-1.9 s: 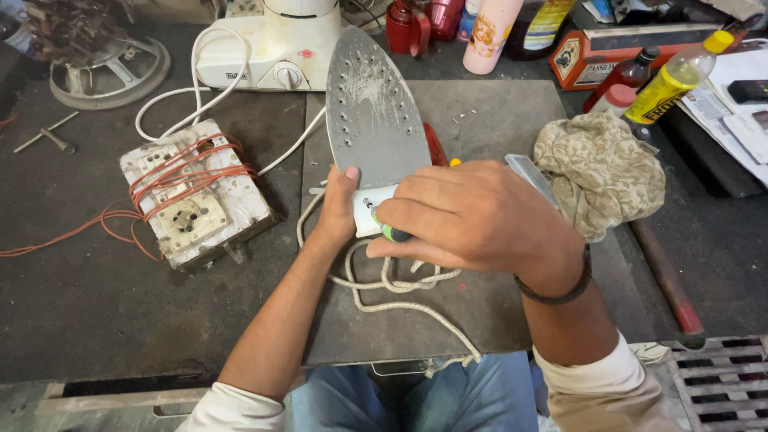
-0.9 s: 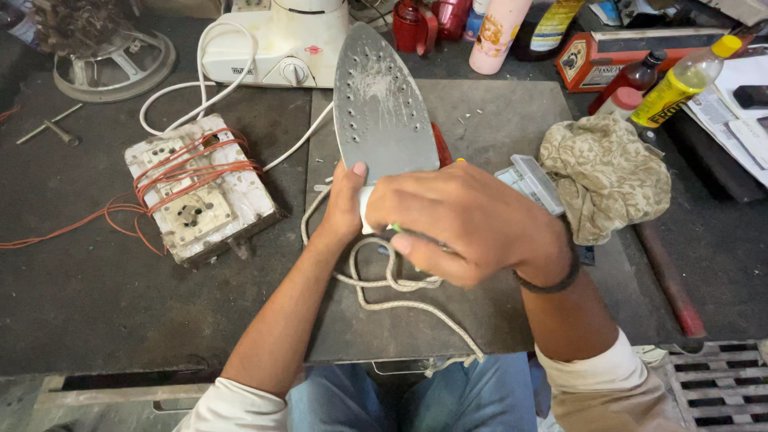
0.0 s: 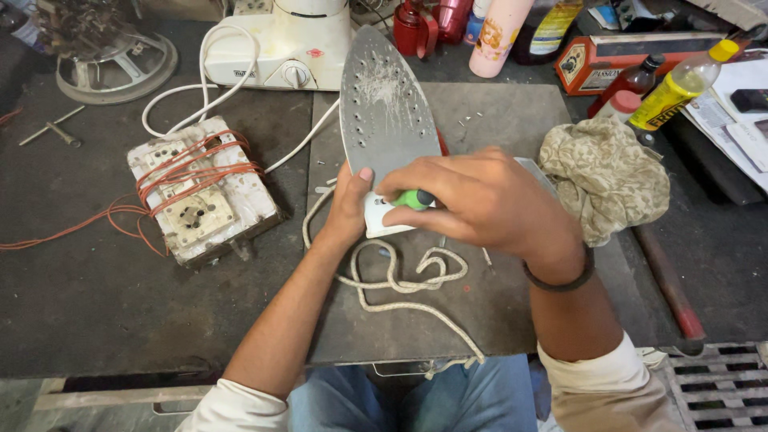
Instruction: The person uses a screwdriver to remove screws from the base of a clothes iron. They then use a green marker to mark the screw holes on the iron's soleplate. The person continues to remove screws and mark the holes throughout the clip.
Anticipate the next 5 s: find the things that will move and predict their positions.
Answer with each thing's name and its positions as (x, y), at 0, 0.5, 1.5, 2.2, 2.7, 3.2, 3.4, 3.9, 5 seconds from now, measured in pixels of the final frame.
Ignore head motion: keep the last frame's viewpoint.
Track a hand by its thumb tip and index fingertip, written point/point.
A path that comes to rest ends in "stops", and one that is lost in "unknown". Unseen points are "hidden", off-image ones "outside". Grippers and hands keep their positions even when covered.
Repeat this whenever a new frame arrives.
white and red clothes iron with cord: (388, 130) (381, 129) (418, 174) (325, 128) (331, 126) (337, 123) stops
green-handled screwdriver: (404, 199) (452, 161) (562, 130) (488, 136) (400, 196) stops
left hand: (366, 171)/(382, 147) (359, 173)/(376, 147) (408, 210)/(404, 154) (351, 177)/(345, 131) (351, 173)/(348, 138) (360, 173)/(355, 135) stops
right hand: (390, 225)/(391, 188) (445, 157)/(450, 130) (598, 87)/(594, 63) (463, 128)/(467, 115) (377, 200)/(383, 183) (396, 198)/(394, 177) (398, 197)/(396, 177) (406, 195)/(394, 183) (395, 203)/(397, 181)

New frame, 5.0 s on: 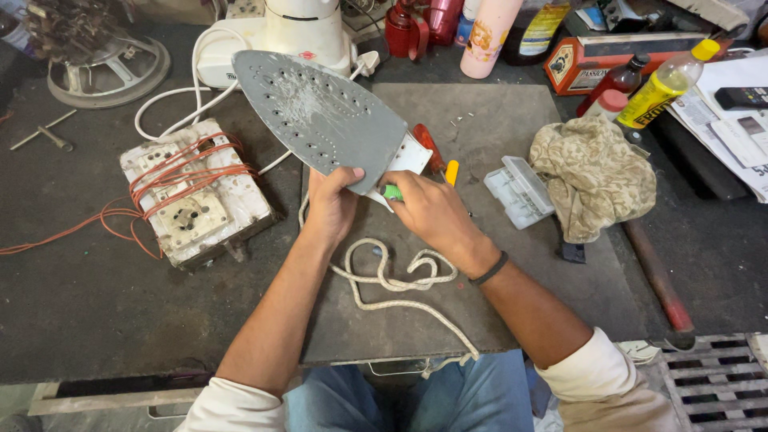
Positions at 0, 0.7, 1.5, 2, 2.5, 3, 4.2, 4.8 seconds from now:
white and red clothes iron with cord: (330, 122) (338, 124) (332, 123) (322, 131) (402, 172) (339, 133) (321, 133) (322, 134)
green-handled screwdriver: (392, 192) (396, 195) (392, 194) (392, 195) (398, 195) (404, 194) (394, 200) (493, 188)
left hand: (355, 174)/(343, 134) (363, 180)/(350, 139) (361, 179)/(347, 138) (354, 192)/(350, 152) (385, 206)/(382, 155) (358, 197)/(344, 146) (356, 187)/(347, 152) (352, 185)/(343, 145)
right hand: (388, 202)/(388, 180) (387, 201)/(392, 185) (382, 199)/(391, 184) (380, 201)/(392, 186) (383, 192)/(384, 151) (384, 200)/(400, 183) (382, 197)/(390, 189) (465, 158)/(445, 150)

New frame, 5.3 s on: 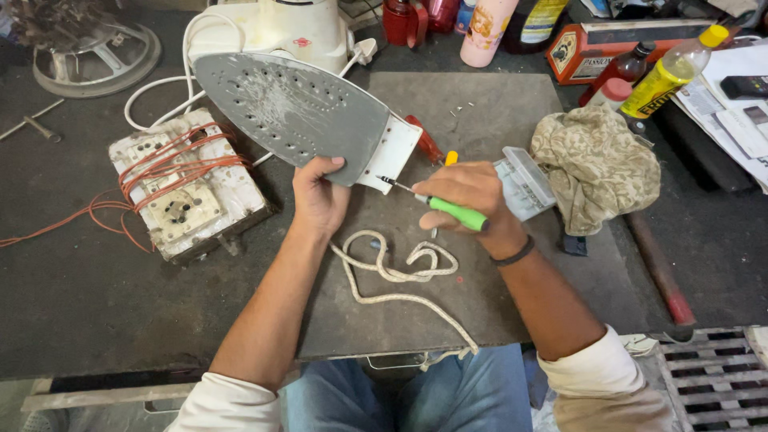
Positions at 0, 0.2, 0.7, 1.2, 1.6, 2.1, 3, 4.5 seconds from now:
green-handled screwdriver: (436, 204) (427, 207) (421, 207) (414, 213) (402, 227) (393, 250) (403, 245) (402, 244)
left hand: (335, 162)/(331, 129) (336, 162)/(328, 127) (344, 165)/(334, 130) (342, 166)/(329, 130) (337, 169)/(325, 134) (333, 187)/(323, 142) (333, 192)/(327, 150) (327, 185)/(318, 147)
right hand: (418, 226)/(422, 189) (406, 229)/(414, 192) (398, 217)/(411, 193) (386, 216)/(408, 205) (390, 231)/(393, 220) (395, 249)/(373, 242) (398, 248)/(386, 242) (397, 249)/(385, 243)

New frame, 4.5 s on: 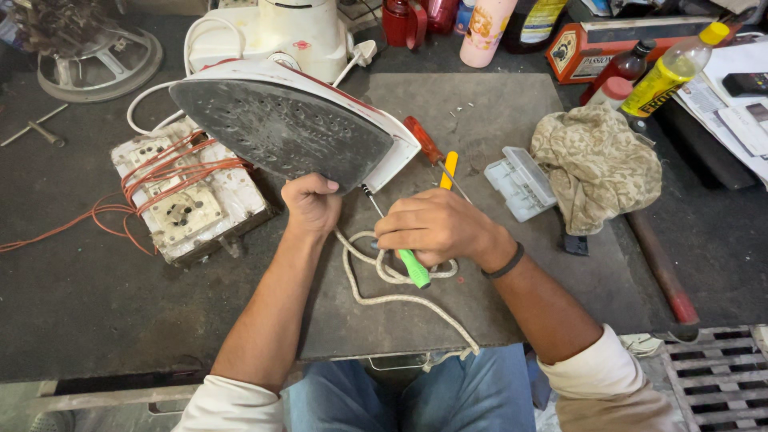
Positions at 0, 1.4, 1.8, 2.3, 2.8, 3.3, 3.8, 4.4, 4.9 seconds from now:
white and red clothes iron with cord: (295, 127) (303, 128) (302, 127) (317, 125) (323, 125) (310, 122) (336, 135) (362, 123) (355, 141)
green-handled screwdriver: (401, 245) (425, 195) (441, 164) (474, 141) (451, 145) (483, 129) (441, 200) (458, 113) (462, 131)
left hand: (327, 186)/(318, 148) (329, 184)/(324, 146) (327, 186)/(325, 147) (341, 190)/(334, 142) (344, 188)/(328, 135) (333, 184)/(317, 136) (339, 165)/(349, 145) (271, 153)/(331, 131) (303, 144)/(345, 123)
right hand: (396, 249)/(384, 243) (417, 203)/(405, 201) (430, 180)/(422, 177) (450, 148)/(438, 132) (435, 151)/(432, 128) (458, 125)/(450, 106) (447, 131)/(418, 135) (452, 132)/(430, 116) (441, 138)/(437, 114)

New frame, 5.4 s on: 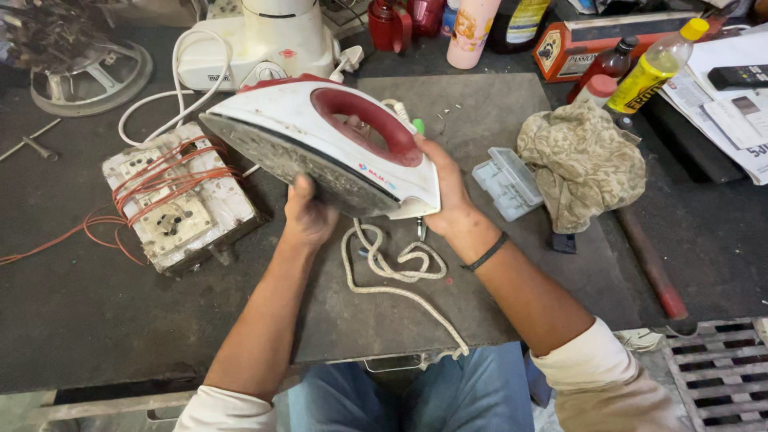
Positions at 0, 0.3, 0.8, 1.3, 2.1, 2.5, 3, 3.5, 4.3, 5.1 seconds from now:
white and red clothes iron with cord: (328, 146) (336, 149) (274, 141) (302, 136) (331, 123) (343, 133) (337, 127) (283, 130) (252, 126) (253, 127)
green-handled screwdriver: (419, 130) (426, 225) (441, 134) (402, 157) (426, 147) (413, 149) (383, 136) (377, 135) (358, 125) (358, 125)
left hand: (301, 185)/(322, 142) (326, 186)/(328, 146) (263, 162)/(277, 133) (276, 155)/(295, 136) (277, 166)/(324, 141) (313, 178)/(351, 155) (290, 159)/(345, 141) (230, 151)/(272, 128) (198, 151)/(236, 118) (198, 152)/(235, 116)
right hand: (421, 138)/(387, 140) (411, 142)/(376, 149) (410, 159)/(410, 148) (392, 188)/(380, 187) (394, 176)/(387, 182) (403, 193)/(394, 191) (417, 159)/(398, 174) (401, 181)/(408, 161) (380, 197)/(383, 179) (388, 204)/(383, 194)

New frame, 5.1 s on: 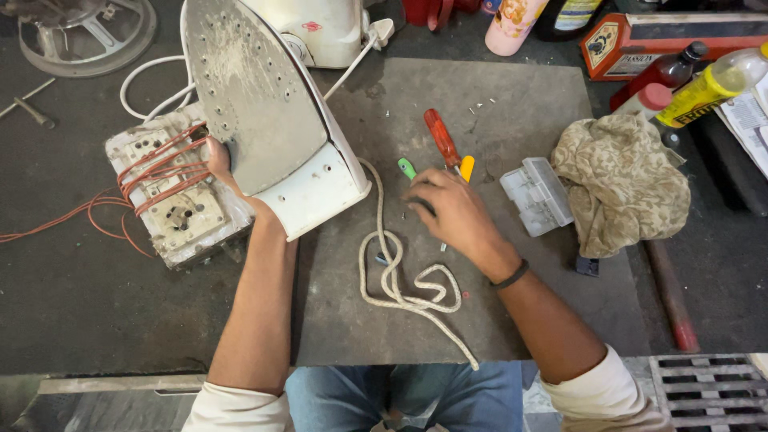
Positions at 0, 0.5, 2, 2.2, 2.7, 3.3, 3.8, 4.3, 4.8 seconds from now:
white and red clothes iron with cord: (271, 114) (272, 112) (293, 111) (296, 109) (322, 113) (331, 114) (348, 116) (359, 117) (356, 116)
small metal screw: (403, 215) (401, 217) hidden hidden (420, 160) (420, 166) (420, 178) (394, 190) (362, 204)
left hand: (209, 144)/(250, 98) (211, 143)/(251, 100) (233, 140)/(275, 108) (239, 143)/(281, 109) (266, 144)/(322, 113) (277, 145)/(335, 120) (310, 149)/(348, 131) (324, 153)/(343, 116) (322, 150)/(342, 116)
right hand: (412, 208)/(408, 197) (406, 220)/(407, 212) (388, 191)/(382, 168) (410, 181)/(405, 168) (422, 171)/(424, 153) (423, 176)/(425, 159) (423, 185)/(423, 173) (374, 218)/(366, 208) (373, 217)/(369, 207)

